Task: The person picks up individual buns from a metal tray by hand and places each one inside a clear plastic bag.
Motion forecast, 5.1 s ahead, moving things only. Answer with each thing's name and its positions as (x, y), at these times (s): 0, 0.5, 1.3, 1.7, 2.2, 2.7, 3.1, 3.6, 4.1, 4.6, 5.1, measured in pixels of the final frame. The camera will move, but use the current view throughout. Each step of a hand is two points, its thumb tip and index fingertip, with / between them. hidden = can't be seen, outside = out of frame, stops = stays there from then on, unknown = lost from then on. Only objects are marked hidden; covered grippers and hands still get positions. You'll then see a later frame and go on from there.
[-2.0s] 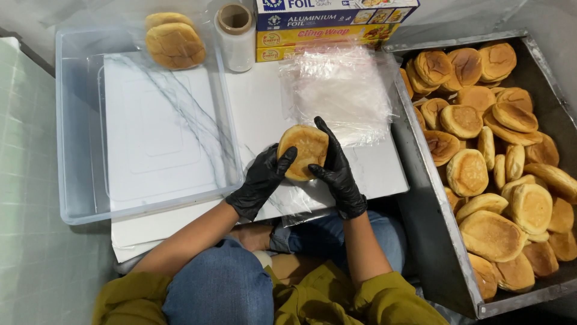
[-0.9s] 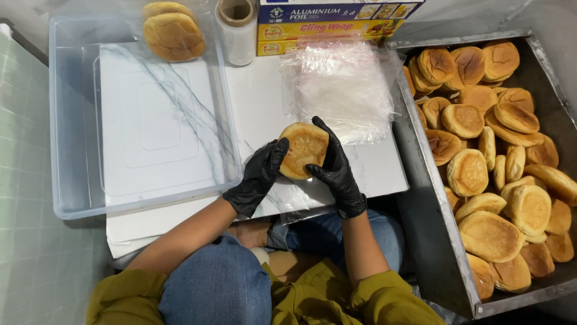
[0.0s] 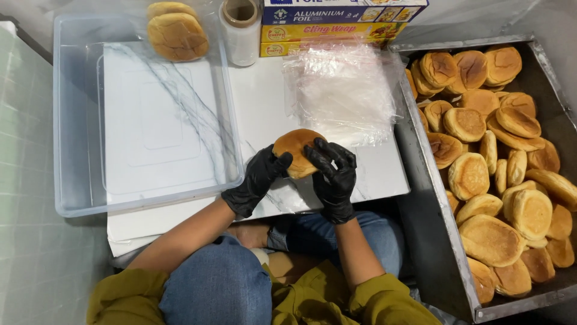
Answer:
golden round bun: (298, 153) (300, 153) (357, 118) (334, 112) (315, 129) (315, 148) (309, 171) (315, 161) (318, 153) (314, 159) (312, 167)
clear plastic bag: (301, 194) (301, 194) (301, 194) (322, 179) (311, 187) (301, 188) (298, 195) (301, 188) (307, 179) stops
left hand: (298, 151)/(294, 161) (304, 162)/(295, 154) (299, 154)/(287, 120) (305, 167)/(302, 156) (298, 156)/(294, 153) (288, 146)/(284, 150) (290, 142)/(283, 149) (294, 154)/(294, 143) (307, 172)/(303, 148) stops
right hand: (311, 152)/(306, 149) (325, 163)/(329, 134) (379, 120)/(384, 111) (356, 122)/(345, 107) (335, 155)/(325, 125) (323, 152)/(322, 129) (321, 160)/(311, 144) (329, 149)/(328, 135) (331, 137)/(338, 131) (326, 147)/(332, 129) (329, 146)/(331, 135)

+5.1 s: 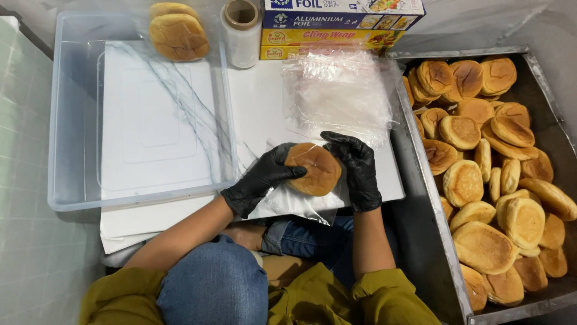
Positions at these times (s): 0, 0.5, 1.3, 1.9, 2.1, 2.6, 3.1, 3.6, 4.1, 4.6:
golden round bun: (313, 169) (308, 166) (310, 175) (310, 177) (310, 178) (304, 171) (306, 162) (324, 162) (322, 171) (319, 151)
clear plastic bag: (307, 179) (307, 173) (309, 172) (311, 171) (311, 171) (305, 163) (307, 153) (324, 152) (323, 158) (320, 147)
left hand: (305, 172)/(302, 147) (290, 146)/(296, 140) (302, 168)/(298, 140) (291, 142)/(304, 140) (296, 146)/(307, 140) (288, 132)/(301, 128) (277, 130)/(292, 122) (310, 172)/(302, 136) (312, 178)/(313, 141) (301, 146)/(302, 140)
right hand: (330, 148)/(332, 137) (314, 169)/(320, 147) (324, 149)/(328, 148) (351, 144)/(353, 136) (368, 139)/(366, 127) (333, 156)/(338, 149) (337, 148)/(343, 146) (362, 142)/(359, 145) (366, 145)/(361, 149) (354, 144)/(354, 149)

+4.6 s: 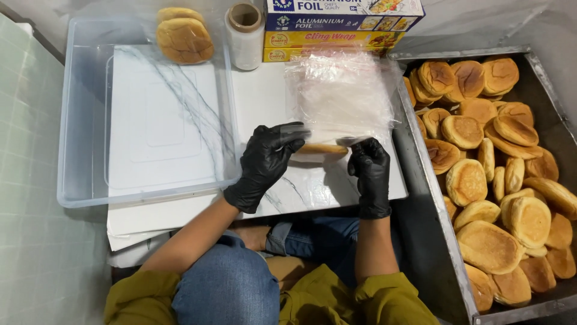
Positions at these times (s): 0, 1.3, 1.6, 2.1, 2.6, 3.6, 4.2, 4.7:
golden round bun: (320, 149) (313, 144) (317, 143) (315, 145) (316, 151) (319, 153) (322, 173) (332, 161)
clear plastic bag: (321, 144) (314, 146) (317, 145) (315, 148) (317, 152) (321, 156) (322, 175) (325, 164)
left hand: (302, 143)/(303, 138) (293, 149)/(295, 144) (287, 147)/(294, 146) (284, 150)/(289, 148) (293, 152)/(285, 131) (302, 168)/(320, 144) (315, 184)/(317, 168) (305, 150)/(304, 141)
right hand: (354, 142)/(354, 147) (350, 144)/(348, 148) (350, 143)/(354, 144) (342, 146)/(348, 150) (344, 144)/(351, 141) (361, 147)/(370, 123) (333, 176)/(336, 158) (349, 157)/(352, 149)

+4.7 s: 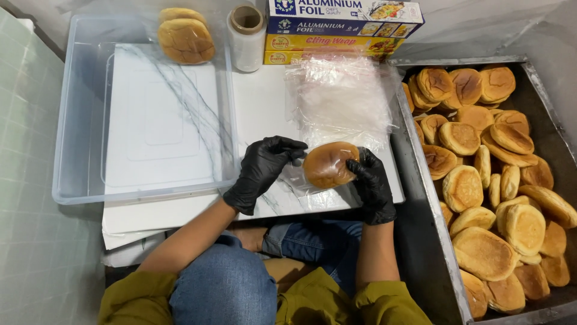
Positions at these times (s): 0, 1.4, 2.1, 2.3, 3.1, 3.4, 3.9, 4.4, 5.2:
golden round bun: (331, 165) (345, 145) (309, 144) (307, 145) (309, 148) (308, 147) (309, 150) (306, 147) (328, 145)
clear plastic bag: (325, 168) (339, 145) (304, 141) (301, 141) (304, 144) (303, 143) (304, 146) (302, 143) (323, 144)
left hand: (305, 153)/(304, 144) (294, 156)/(291, 140) (302, 153)/(301, 141) (301, 151)/(302, 141) (302, 154)/(304, 145) (300, 153)/(301, 144) (303, 156)/(303, 146) (304, 153)/(302, 144) (281, 128)/(293, 115)
right hand: (348, 162)/(352, 154) (360, 153)/(362, 144) (343, 152)/(343, 147) (355, 149)/(355, 149) (344, 147)/(346, 140) (358, 152)/(368, 143) (349, 151)/(367, 138) (323, 157)/(327, 142) (333, 158)/(345, 144)

